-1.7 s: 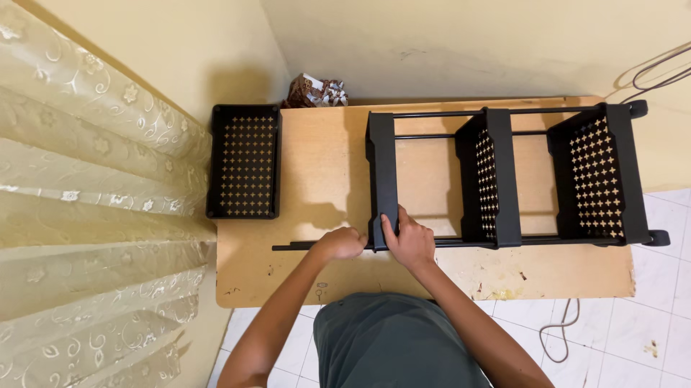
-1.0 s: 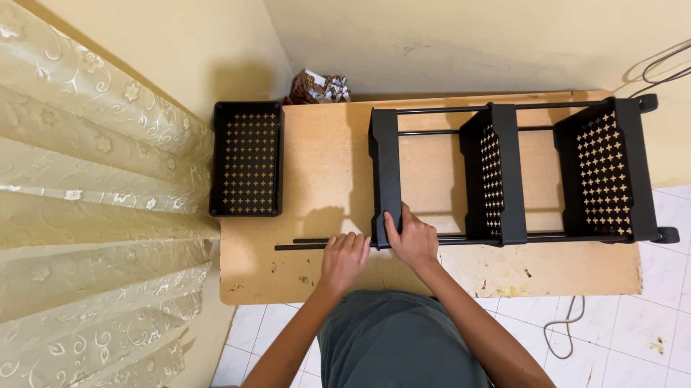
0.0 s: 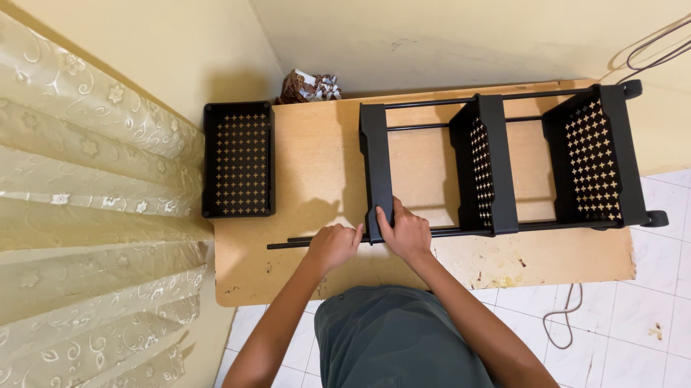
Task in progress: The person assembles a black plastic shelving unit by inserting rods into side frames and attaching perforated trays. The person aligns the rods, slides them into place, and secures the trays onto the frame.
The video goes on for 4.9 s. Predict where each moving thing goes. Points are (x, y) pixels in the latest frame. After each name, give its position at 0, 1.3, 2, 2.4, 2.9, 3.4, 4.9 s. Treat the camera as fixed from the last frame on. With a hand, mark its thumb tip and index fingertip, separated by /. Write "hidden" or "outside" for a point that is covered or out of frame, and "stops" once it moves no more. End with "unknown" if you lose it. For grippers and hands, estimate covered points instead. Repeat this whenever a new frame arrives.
left hand: (361, 229)/(346, 248) (354, 232)/(348, 237) (353, 235)/(344, 245) (359, 228)/(347, 249) (351, 244)/(339, 236) (354, 245)/(330, 244) (318, 245)/(305, 244)

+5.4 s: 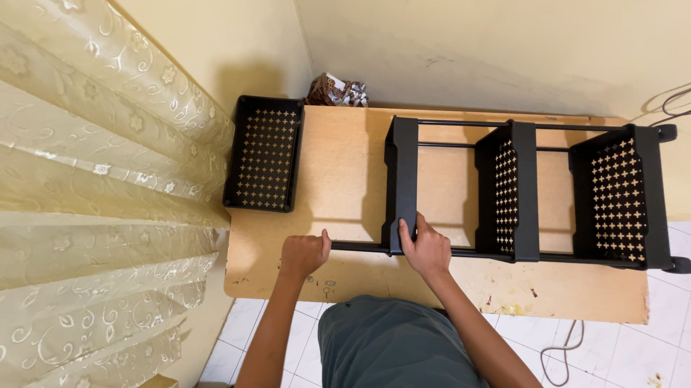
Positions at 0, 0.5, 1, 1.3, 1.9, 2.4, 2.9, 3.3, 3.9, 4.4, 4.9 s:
left hand: (325, 233)/(314, 255) (328, 244)/(310, 250) (344, 243)/(330, 250) (359, 253)/(343, 252) (351, 237)/(335, 256) (355, 241)/(335, 256) (366, 260)/(359, 247) (378, 258)/(373, 246) (376, 243)/(358, 262) (374, 243)/(362, 255) (348, 247)/(340, 253)

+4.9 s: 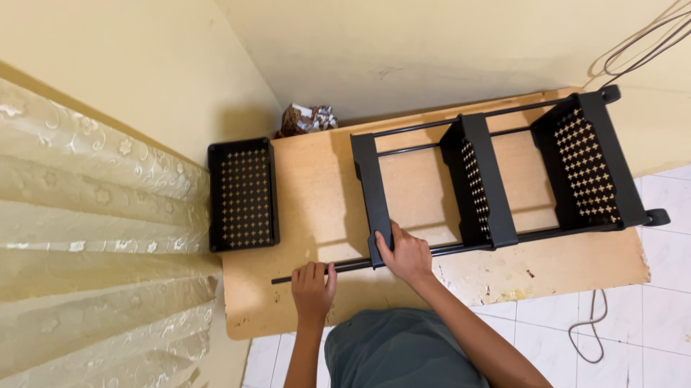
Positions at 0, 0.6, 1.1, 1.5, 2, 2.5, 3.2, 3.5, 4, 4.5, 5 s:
black three-tier wheeled shelving unit: (483, 182) (481, 186) (481, 193) (478, 194) (481, 195) (480, 195) (478, 201) (476, 200) (476, 197) stops
left hand: (331, 264)/(325, 272) (337, 257)/(324, 280) (330, 258)/(321, 281) (334, 272)/(331, 273) (339, 276)/(333, 273) (343, 275)/(333, 273) (344, 262)/(335, 280) (340, 261)/(333, 277) (340, 282)/(330, 269) (348, 267)/(334, 271) (346, 266)/(327, 273)
right hand: (378, 236)/(392, 223) (379, 236)/(393, 226) (376, 241)/(389, 231) (370, 241)/(384, 231) (371, 239)/(386, 231) (374, 238)/(389, 233) (374, 241)/(390, 243) (375, 240)/(389, 241) (379, 239)/(392, 235) stops

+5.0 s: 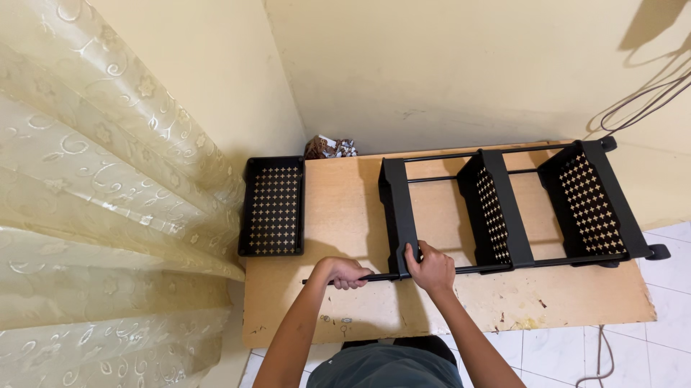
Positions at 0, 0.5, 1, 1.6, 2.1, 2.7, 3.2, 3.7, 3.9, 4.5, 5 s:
left hand: (371, 276)/(354, 281) (367, 270)/(361, 278) (376, 281)/(361, 278) (383, 280)/(368, 289) (381, 277)/(358, 289) (381, 281)/(377, 271) (381, 268)/(371, 282) (381, 273)/(366, 282) (383, 266)/(371, 285) (387, 283)/(384, 270) (384, 278)/(386, 279)

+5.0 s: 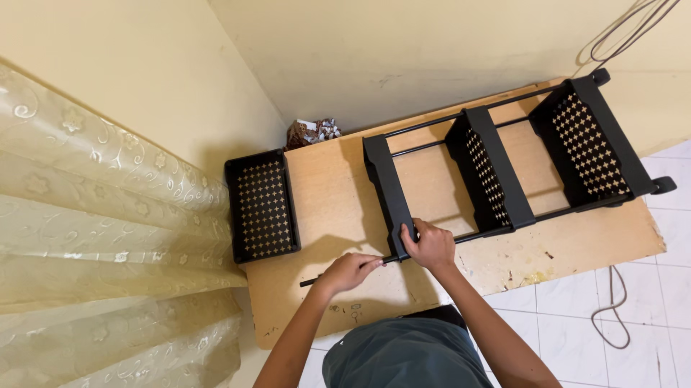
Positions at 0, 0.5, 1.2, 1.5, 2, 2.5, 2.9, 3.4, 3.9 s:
black rod: (348, 272) (350, 273) (352, 273) (350, 273) (338, 273) (345, 291) (344, 291) (327, 282) (305, 244)
left hand: (382, 263)/(385, 262) (381, 257)/(384, 277) (378, 269)/(374, 259) (378, 267)/(380, 262) (345, 258)/(358, 265) (337, 280)/(340, 269) (336, 281)/(331, 271) (320, 269)/(314, 263) (305, 256)/(304, 250)
right hand: (404, 225)/(413, 225) (406, 225)/(413, 225) (408, 224)/(416, 224) (407, 225)/(415, 225) (405, 222)/(414, 220) (406, 239)/(408, 217) (372, 310)/(365, 302) (346, 311)/(342, 305) (313, 276)/(315, 269)

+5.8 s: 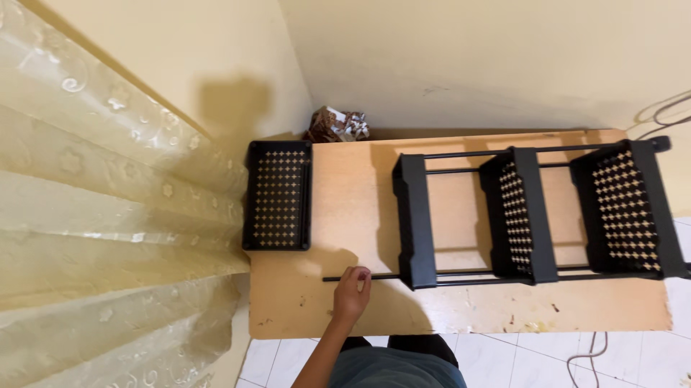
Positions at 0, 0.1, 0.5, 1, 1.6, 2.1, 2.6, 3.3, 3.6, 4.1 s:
black three-tier wheeled shelving unit: (526, 217) (526, 217) (526, 217) (532, 218) (532, 229) (552, 243) (555, 235) (565, 221) (558, 221) (549, 229)
black rod: (362, 278) (362, 278) (362, 278) (361, 282) (361, 312) (355, 339) (346, 328) (345, 297) (351, 319) (353, 338)
left hand: (369, 277)/(367, 274) (377, 281)/(375, 277) (393, 290)/(392, 281) (399, 287)/(396, 282) (403, 306)/(397, 306) (403, 320)/(398, 321) (394, 291)/(389, 299) (389, 270)/(379, 275) (397, 295)/(386, 295) (400, 311)/(389, 308)

